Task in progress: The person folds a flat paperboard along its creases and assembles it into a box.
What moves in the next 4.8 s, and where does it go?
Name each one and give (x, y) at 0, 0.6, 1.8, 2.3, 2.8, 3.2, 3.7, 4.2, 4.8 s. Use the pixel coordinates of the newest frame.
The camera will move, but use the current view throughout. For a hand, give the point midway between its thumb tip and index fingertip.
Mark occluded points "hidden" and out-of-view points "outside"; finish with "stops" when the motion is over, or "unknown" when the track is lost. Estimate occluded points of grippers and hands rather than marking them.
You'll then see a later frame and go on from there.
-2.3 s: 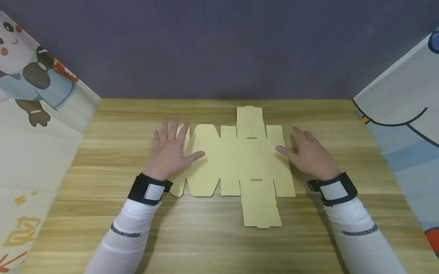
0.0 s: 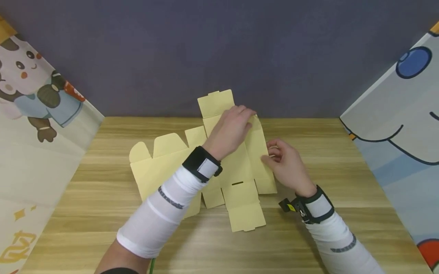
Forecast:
yellow paperboard box: (216, 169) (214, 161) (217, 156) (219, 156) (221, 155) (222, 157) (224, 163) (231, 169) (234, 175)
left hand: (256, 119) (258, 136) (209, 116) (209, 126) (210, 135) (212, 141) (212, 147) (217, 158) (217, 164)
right hand: (266, 152) (265, 149) (272, 147) (274, 147) (275, 146) (275, 145) (270, 133) (259, 128) (246, 134)

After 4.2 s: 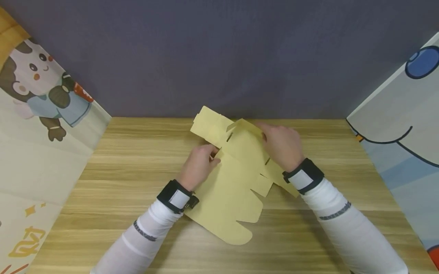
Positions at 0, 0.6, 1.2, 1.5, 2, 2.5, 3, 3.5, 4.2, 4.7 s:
yellow paperboard box: (235, 169) (238, 175) (237, 177) (236, 177) (237, 179) stops
left hand: (221, 159) (220, 164) (219, 165) (219, 167) (217, 166) (185, 150) (194, 146) (200, 154) (213, 163) (215, 167)
right hand: (263, 129) (250, 134) (241, 145) (240, 151) (240, 155) (240, 154) (240, 153) (240, 151) (238, 151) (238, 156)

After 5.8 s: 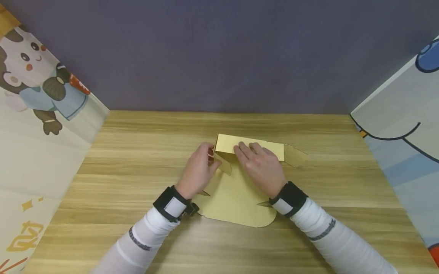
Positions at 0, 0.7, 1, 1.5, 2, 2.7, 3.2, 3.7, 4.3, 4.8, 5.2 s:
yellow paperboard box: (240, 177) (238, 176) (238, 176) (237, 177) (236, 178) (234, 179) (236, 175) (246, 149) (256, 146) (260, 153) (262, 154)
left hand: (219, 156) (223, 149) (221, 145) (217, 144) (215, 144) (238, 150) (234, 146) (221, 128) (222, 139) (227, 148) (230, 150)
right hand: (242, 151) (241, 150) (242, 150) (240, 150) (238, 151) (236, 151) (241, 147) (263, 136) (273, 113) (273, 119) (270, 119)

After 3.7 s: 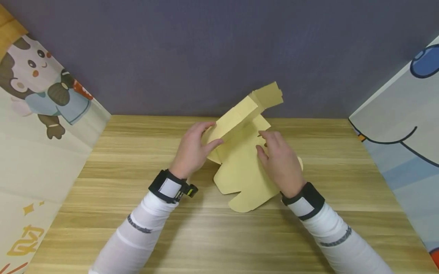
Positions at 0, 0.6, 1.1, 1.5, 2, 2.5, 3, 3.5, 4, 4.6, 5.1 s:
yellow paperboard box: (246, 152) (255, 149) (259, 156) (261, 157) (258, 158) (257, 157) (259, 158) (260, 161) stops
left hand: (221, 132) (222, 142) (226, 151) (229, 153) stops
right hand: (262, 140) (272, 117) (272, 123) (268, 122) (256, 135) (255, 139) (253, 124) (248, 125) (246, 133) (243, 136) (241, 138)

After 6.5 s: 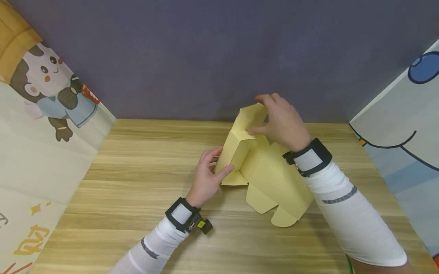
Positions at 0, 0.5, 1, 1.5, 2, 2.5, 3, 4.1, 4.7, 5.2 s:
yellow paperboard box: (262, 165) (262, 167) (262, 167) (263, 167) (262, 167) (261, 167) (260, 165) (261, 166) (261, 164) (248, 146)
left hand: (229, 157) (227, 155) (226, 155) (225, 155) (224, 155) (224, 156) (225, 154) (227, 155) (225, 155) (211, 149)
right hand: (255, 114) (255, 126) (257, 135) (255, 140) (245, 150) (244, 141) (244, 134) (250, 132) (245, 131) (245, 149)

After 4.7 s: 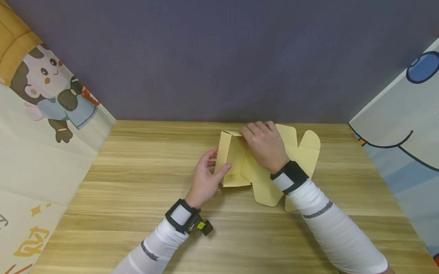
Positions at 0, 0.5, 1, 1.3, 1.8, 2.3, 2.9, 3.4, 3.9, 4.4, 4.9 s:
yellow paperboard box: (261, 164) (248, 146) (241, 129) (244, 131) (245, 134) (236, 144) (233, 148) stops
left hand: (225, 156) (210, 150) (212, 154) (217, 163) (205, 152) (209, 157) (210, 163) (210, 164) (210, 163) (201, 136) (203, 135)
right hand: (245, 131) (245, 150) (239, 170) (244, 165) (256, 164) (257, 168) (255, 170) (255, 170) (255, 171) (255, 171) (263, 150)

